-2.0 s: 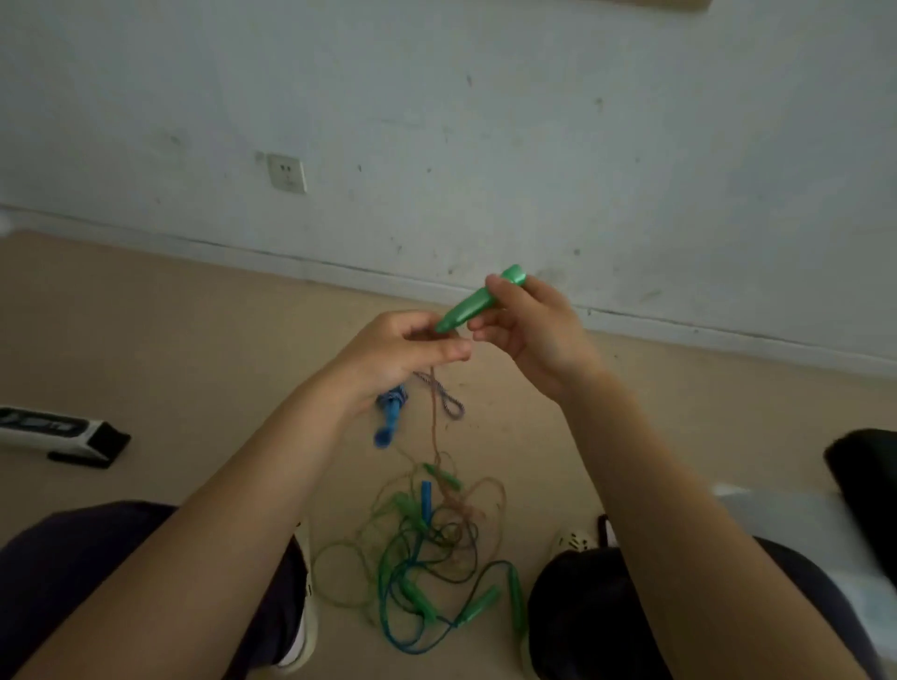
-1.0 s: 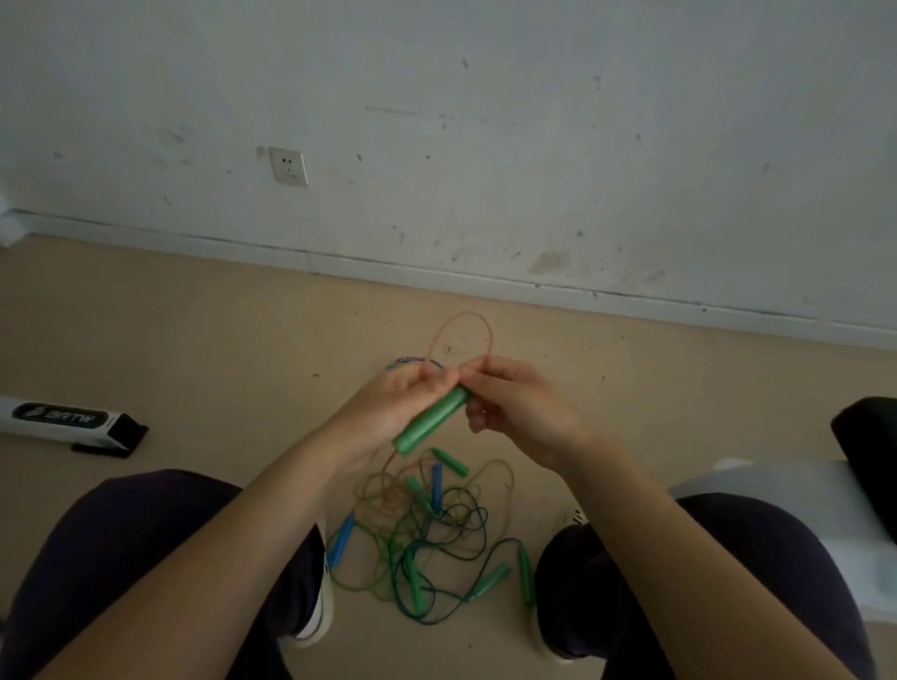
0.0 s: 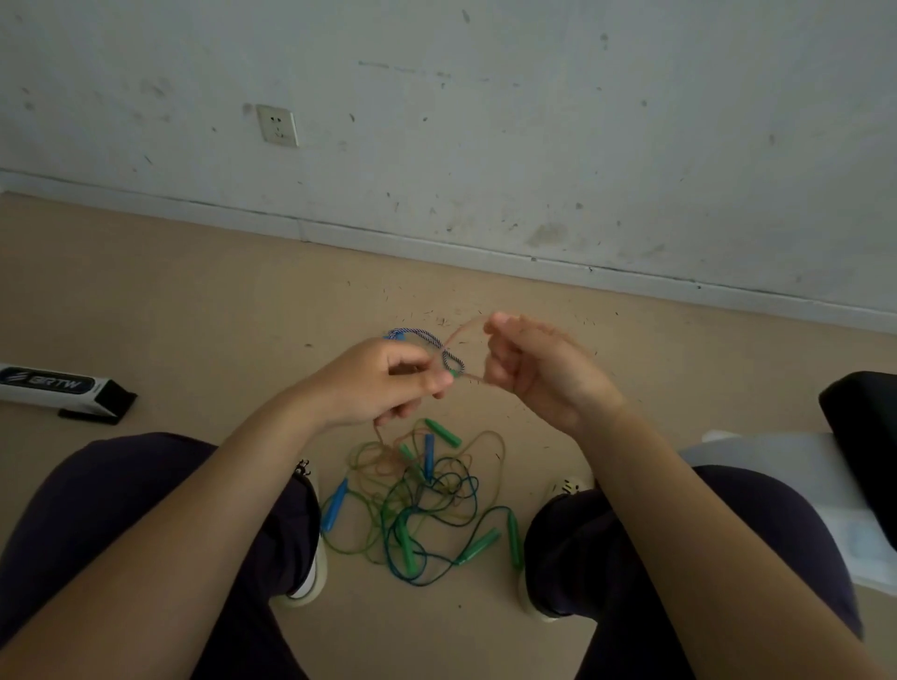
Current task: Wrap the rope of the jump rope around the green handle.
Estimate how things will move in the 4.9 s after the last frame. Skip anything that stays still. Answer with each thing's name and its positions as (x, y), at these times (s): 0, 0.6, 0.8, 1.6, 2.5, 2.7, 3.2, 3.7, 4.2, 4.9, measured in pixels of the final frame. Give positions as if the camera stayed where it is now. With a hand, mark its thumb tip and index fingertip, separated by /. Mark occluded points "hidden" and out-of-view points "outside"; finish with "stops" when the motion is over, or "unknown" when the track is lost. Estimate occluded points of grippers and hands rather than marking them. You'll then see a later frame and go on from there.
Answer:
pink jump rope with green handles: (454, 373) (455, 401) (447, 383) (451, 457) (447, 380) (455, 373) (422, 340) (409, 418) (395, 418) (435, 387)
left hand: (449, 369)/(439, 394) (453, 402)/(455, 405) (437, 354)/(434, 382) (402, 327)/(411, 349) (451, 363)/(452, 378) (469, 401)/(475, 400) (406, 332)/(396, 368) (441, 369)/(436, 399) (448, 363)/(444, 395) (445, 404)/(449, 380)
right hand: (491, 321)/(485, 332) (452, 368)/(454, 376) (505, 320)/(505, 342) (501, 329)/(493, 344) (445, 371)/(459, 380) (460, 354)/(460, 366) (536, 307)/(541, 306) (459, 363)/(470, 390) (460, 353)/(448, 355) (484, 347)/(483, 354)

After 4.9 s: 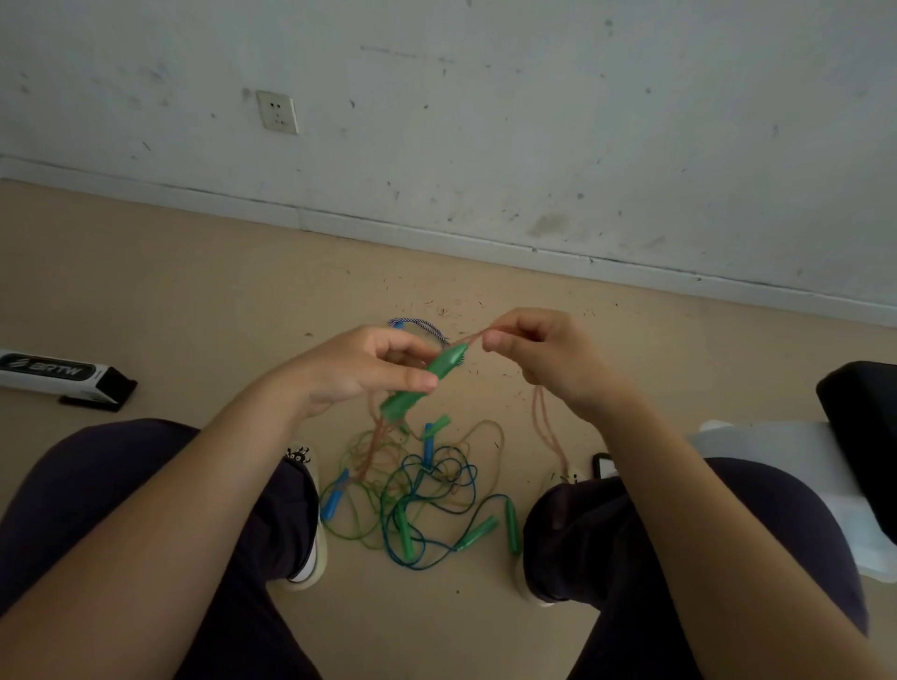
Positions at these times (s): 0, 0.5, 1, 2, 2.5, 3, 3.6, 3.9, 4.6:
pink jump rope with green handles: (435, 372) (414, 342) (413, 342) (404, 343) (396, 329) (397, 332) (395, 327) (412, 346) (394, 320)
left hand: (444, 388)/(449, 365) (437, 347)/(440, 351) (453, 355)/(452, 362) (417, 357)/(404, 365) (416, 346)/(414, 351) (426, 348)/(433, 334) (419, 340)/(424, 354) (442, 359)/(434, 375) (422, 330)/(431, 346)
right hand: (484, 332)/(482, 340) (489, 322)/(506, 314) (458, 346)/(459, 345) (508, 329)/(503, 336) (462, 365)/(466, 367) (471, 339)/(465, 344) (523, 318)/(504, 313) (434, 378)/(438, 377) (506, 315)/(505, 319)

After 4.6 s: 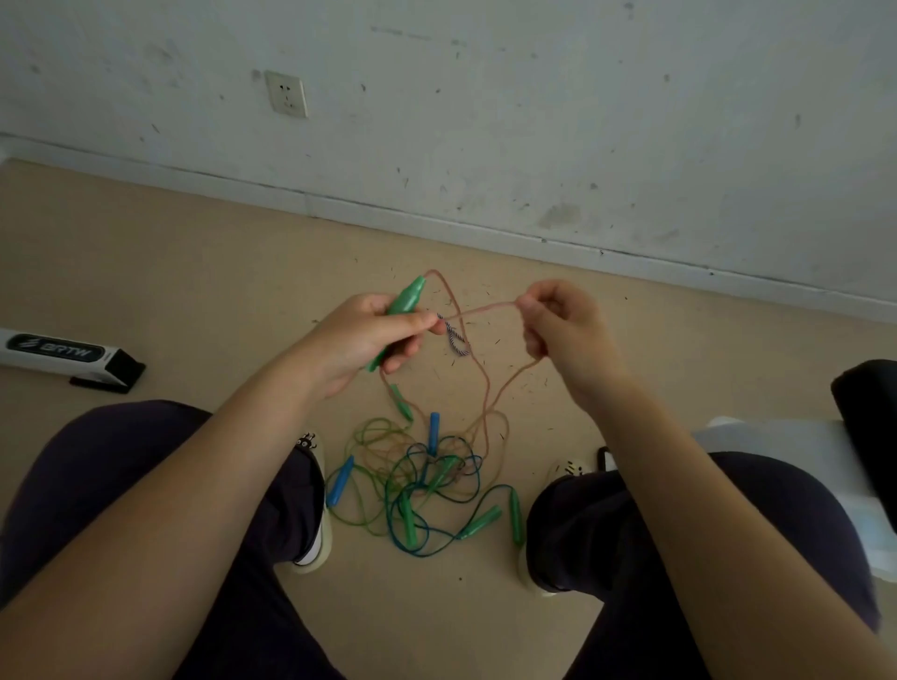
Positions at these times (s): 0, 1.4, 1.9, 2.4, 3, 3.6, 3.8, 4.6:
pink jump rope with green handles: (405, 307) (419, 318) (419, 317) (413, 313) (397, 298) (414, 311) (418, 309) (430, 320)
left hand: (434, 317)/(442, 334) (450, 334)/(447, 345) (450, 332)/(454, 345) (444, 331)/(446, 343) (426, 309)/(433, 325) (446, 325)/(451, 341) (451, 322)/(454, 341) (459, 335)/(457, 352)
right hand: (519, 304)/(519, 308) (473, 339)/(476, 332) (487, 325)/(487, 324) (489, 325)/(487, 320) (530, 297)/(528, 293) (489, 319)/(496, 310) (479, 326)/(479, 323) (475, 339)/(473, 320)

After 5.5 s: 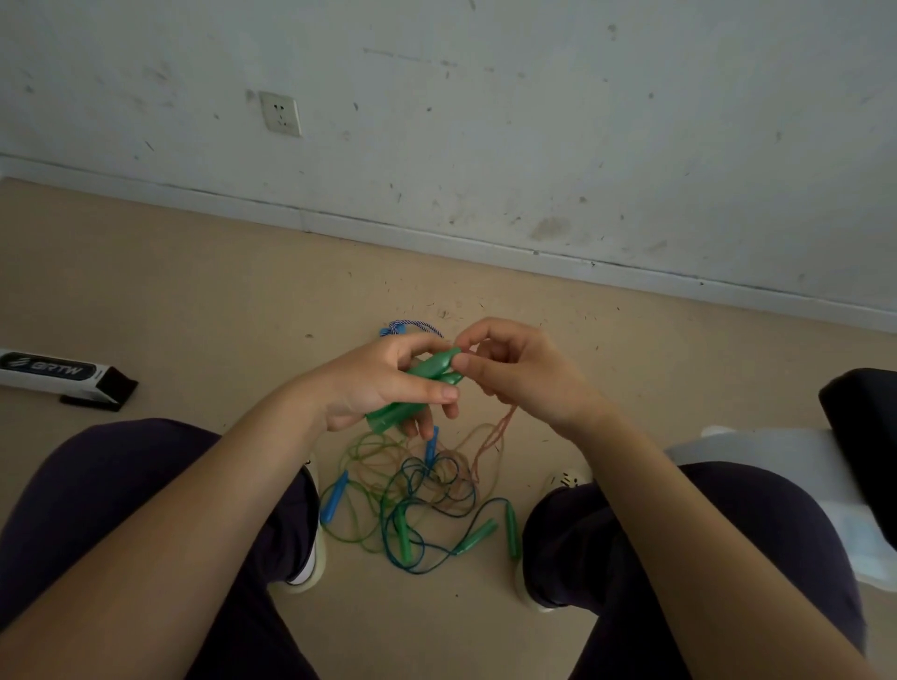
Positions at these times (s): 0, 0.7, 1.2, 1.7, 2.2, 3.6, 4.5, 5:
pink jump rope with green handles: (425, 376) (424, 317) (441, 389) (459, 391) (455, 350) (473, 389) (453, 344) (448, 379)
left hand: (457, 394)/(465, 367) (434, 327)/(432, 347) (448, 415)/(436, 407) (466, 385)/(464, 400) (451, 354)/(457, 348) (467, 392)/(465, 400) (449, 357)/(456, 342) (449, 398)/(443, 413)
right hand: (453, 358)/(454, 355) (499, 321)/(498, 317) (457, 368)/(453, 364) (454, 356)/(466, 353) (461, 336)/(453, 339) (456, 353)/(461, 356) (465, 344)/(460, 335) (452, 375)/(445, 362)

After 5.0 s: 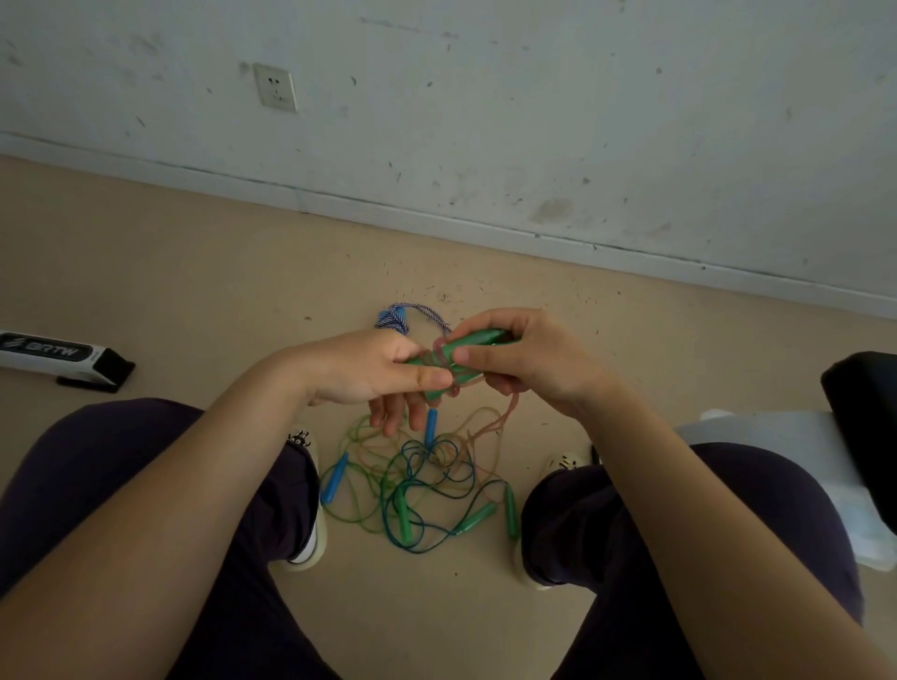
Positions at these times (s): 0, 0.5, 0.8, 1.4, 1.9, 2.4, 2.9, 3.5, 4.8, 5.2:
pink jump rope with green handles: (451, 359) (455, 298) (452, 288) (444, 283) (430, 330) (453, 377) (461, 366) (455, 299) (430, 329) (454, 378)
left hand: (453, 378)/(446, 394) (455, 323)/(457, 336) (453, 307)/(456, 327) (441, 297)/(439, 322) (441, 340)/(420, 359) (454, 382)/(443, 398) (467, 359)/(455, 394) (461, 307)/(445, 341) (438, 338)/(417, 361) (460, 392)/(442, 401)
right hand: (456, 355)/(448, 342) (462, 314)/(447, 305) (467, 310)/(450, 310) (456, 302)/(439, 329) (454, 327)/(459, 344) (442, 352)/(475, 334) (446, 330)/(468, 340) (462, 314)/(449, 307) (468, 327)/(468, 339) (458, 347)/(455, 346)

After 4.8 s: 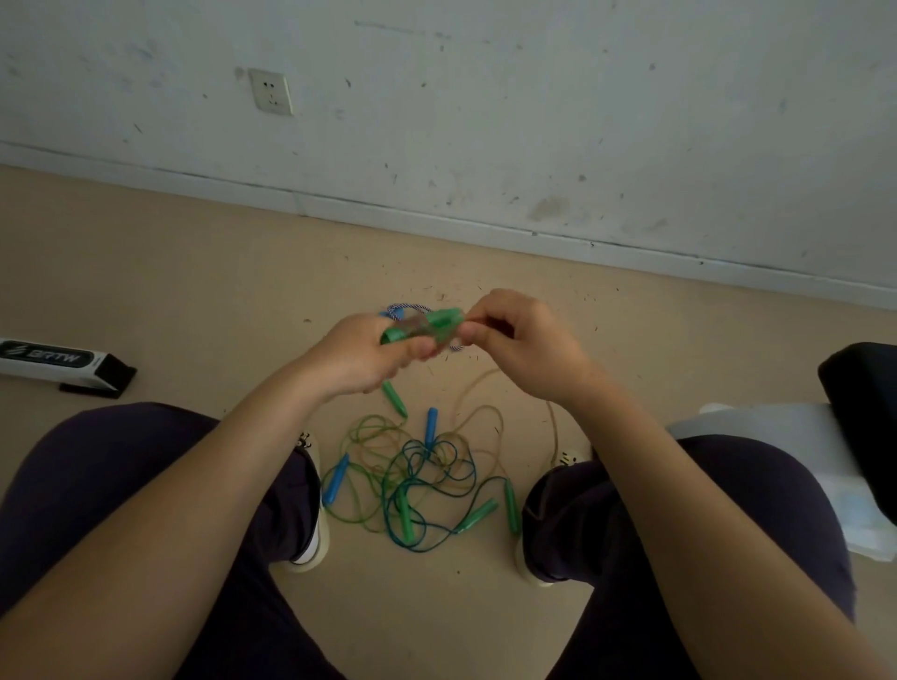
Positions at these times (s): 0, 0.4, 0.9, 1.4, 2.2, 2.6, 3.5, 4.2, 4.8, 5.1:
pink jump rope with green handles: (425, 328) (449, 376) (445, 334) (444, 299) (447, 312) (420, 278) (459, 378) (434, 287) (442, 356) (452, 387)
left hand: (433, 337)/(413, 360) (455, 389)/(437, 398) (459, 352)/(430, 368) (450, 313)/(433, 344) (457, 322)/(447, 363) (435, 289)/(415, 333) (465, 403)/(426, 413) (444, 300)/(423, 341) (456, 373)/(417, 394) (459, 404)/(415, 417)
right hand: (461, 325)/(462, 336) (452, 345)/(449, 344) (457, 324)/(446, 320) (457, 310)/(445, 307) (463, 314)/(448, 310) (448, 311)/(444, 344) (449, 324)/(455, 346) (460, 306)/(444, 314) (452, 336)/(461, 345) (442, 360)/(470, 356)

